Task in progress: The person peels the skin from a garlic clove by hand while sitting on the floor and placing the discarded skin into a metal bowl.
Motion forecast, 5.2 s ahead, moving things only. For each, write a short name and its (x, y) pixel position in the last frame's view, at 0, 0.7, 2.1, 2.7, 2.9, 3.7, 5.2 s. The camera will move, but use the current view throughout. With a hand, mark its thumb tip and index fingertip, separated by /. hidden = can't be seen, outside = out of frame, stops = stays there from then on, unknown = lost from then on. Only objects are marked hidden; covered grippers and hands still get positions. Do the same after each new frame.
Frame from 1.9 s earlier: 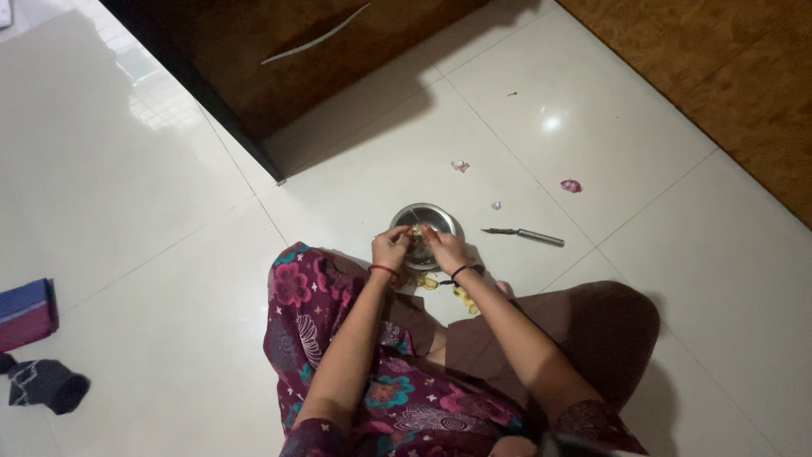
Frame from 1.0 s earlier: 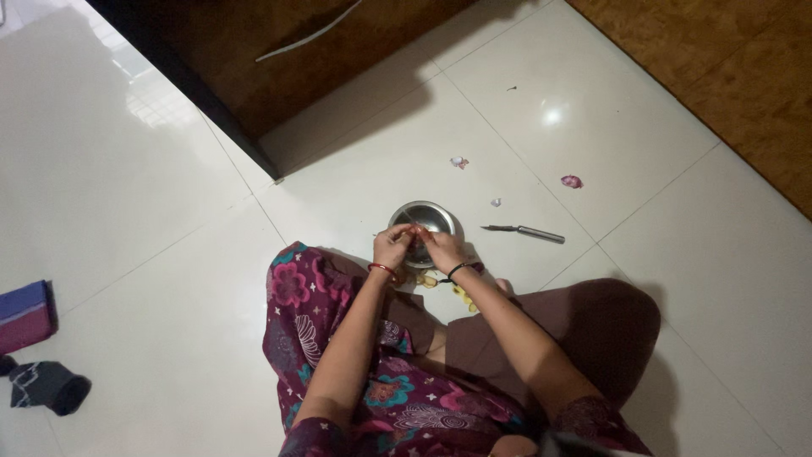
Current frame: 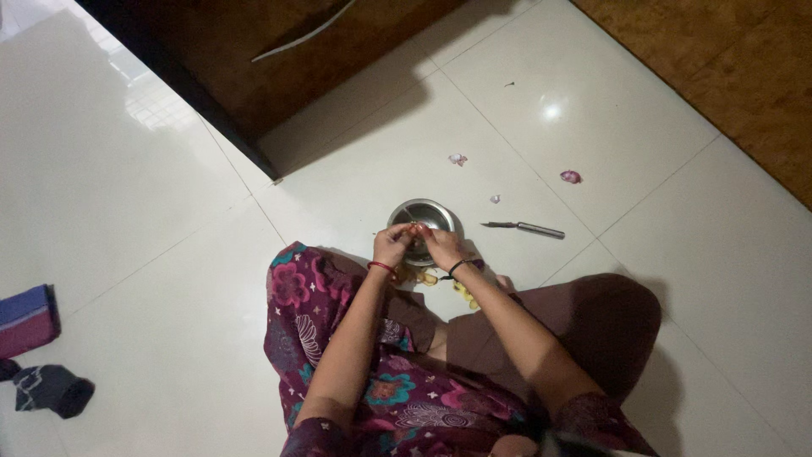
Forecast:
right hand: (422, 225)/(421, 236) (424, 226)/(436, 231) (421, 228)/(441, 224) (421, 230)/(443, 231) (428, 225)/(441, 222) (417, 229)/(429, 235) (416, 229)/(424, 232)

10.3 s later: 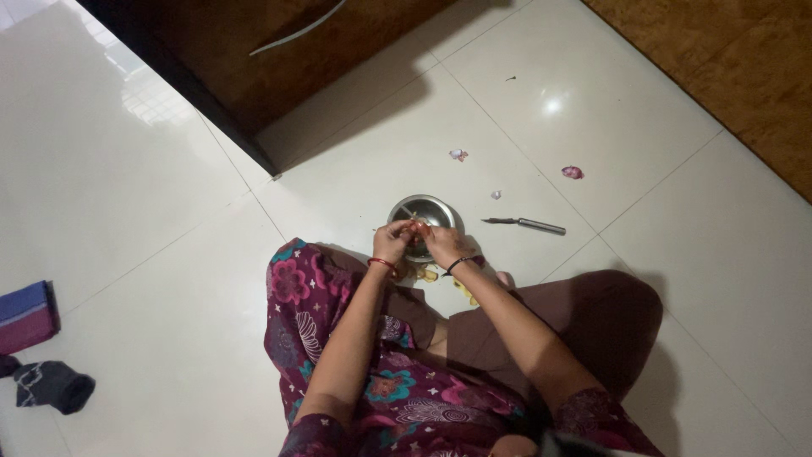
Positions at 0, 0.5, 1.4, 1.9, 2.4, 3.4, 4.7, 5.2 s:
small kitchen knife with a white handle: (416, 218) (441, 213) (427, 204) (424, 203) stops
small pale garlic clove: (414, 225) (390, 212) (419, 214) stops
left hand: (415, 227)/(415, 222) (390, 209)/(392, 205) (417, 215)/(420, 212) stops
right hand: (420, 223)/(422, 237) (431, 217)/(441, 218) (422, 212)/(434, 214) (428, 208)/(427, 218) (430, 210)/(425, 218) (421, 209)/(421, 214) (420, 212)/(424, 222) (425, 209)/(423, 215)

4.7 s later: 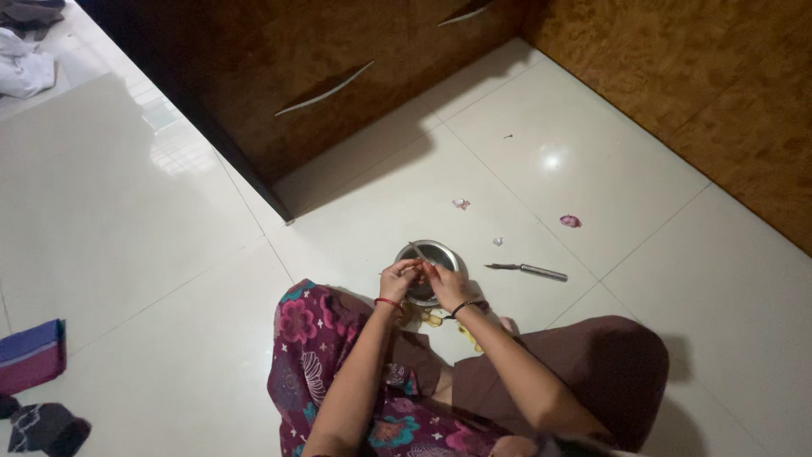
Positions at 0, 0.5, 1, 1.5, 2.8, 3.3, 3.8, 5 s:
small kitchen knife with a white handle: (421, 256) (426, 258) (424, 260) (426, 257) (423, 258) (424, 264) (438, 275) (432, 264)
small pale garlic clove: (417, 264) (422, 265) (420, 265) (422, 263) (422, 264) (417, 266) (384, 261) (419, 271)
left hand: (419, 265)/(422, 259) (422, 266)/(424, 260) (418, 266)/(420, 260) (421, 264)/(424, 259) (419, 267)/(422, 261) (411, 269)/(412, 261) (385, 257)/(384, 253) (416, 274)/(420, 267)

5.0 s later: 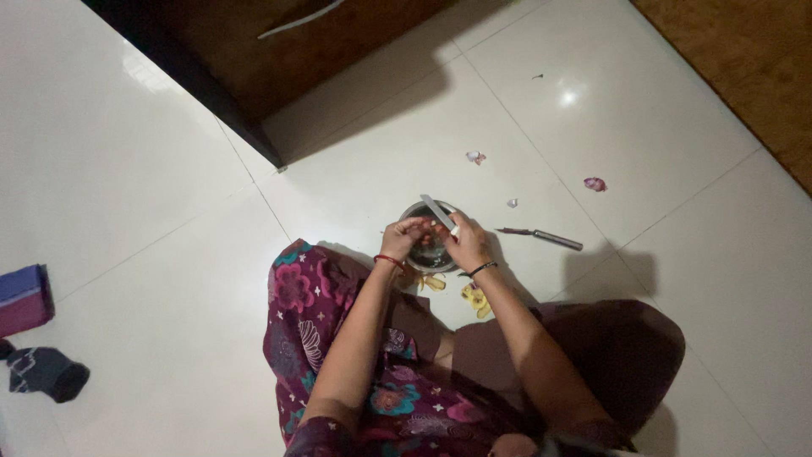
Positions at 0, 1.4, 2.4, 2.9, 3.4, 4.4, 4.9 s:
left hand: (424, 227)/(429, 220) (428, 217)/(430, 210) (423, 216)/(420, 208) (425, 216)/(421, 208) (425, 218)/(422, 212) (413, 217)/(412, 206) (386, 216)/(381, 205)

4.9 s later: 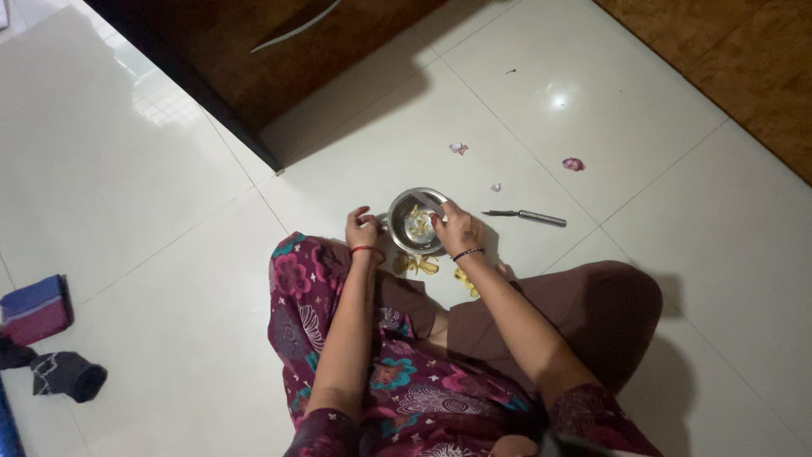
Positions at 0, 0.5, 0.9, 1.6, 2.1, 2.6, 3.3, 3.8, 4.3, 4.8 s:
small kitchen knife with a white handle: (435, 207) (434, 206) (433, 207) (430, 207) (427, 207) (420, 209) (419, 217) stops
pale yellow vegetable slice: hidden hidden hidden (416, 214) (414, 221) (413, 216) (412, 228) stops
left hand: (374, 213)/(368, 202) (394, 249)/(389, 245) (395, 243)/(390, 241) (406, 223)/(404, 215) (408, 220)/(408, 209) (406, 216)/(406, 211) (408, 222)/(412, 221) stops
right hand: (433, 216)/(444, 210) (431, 214)/(440, 210) (429, 215)/(440, 209) (423, 216)/(433, 214) (419, 217)/(425, 218) (419, 220)/(423, 216) (422, 227)/(424, 211) (422, 226)/(426, 218) (419, 226)/(431, 223) (416, 230)/(427, 216)

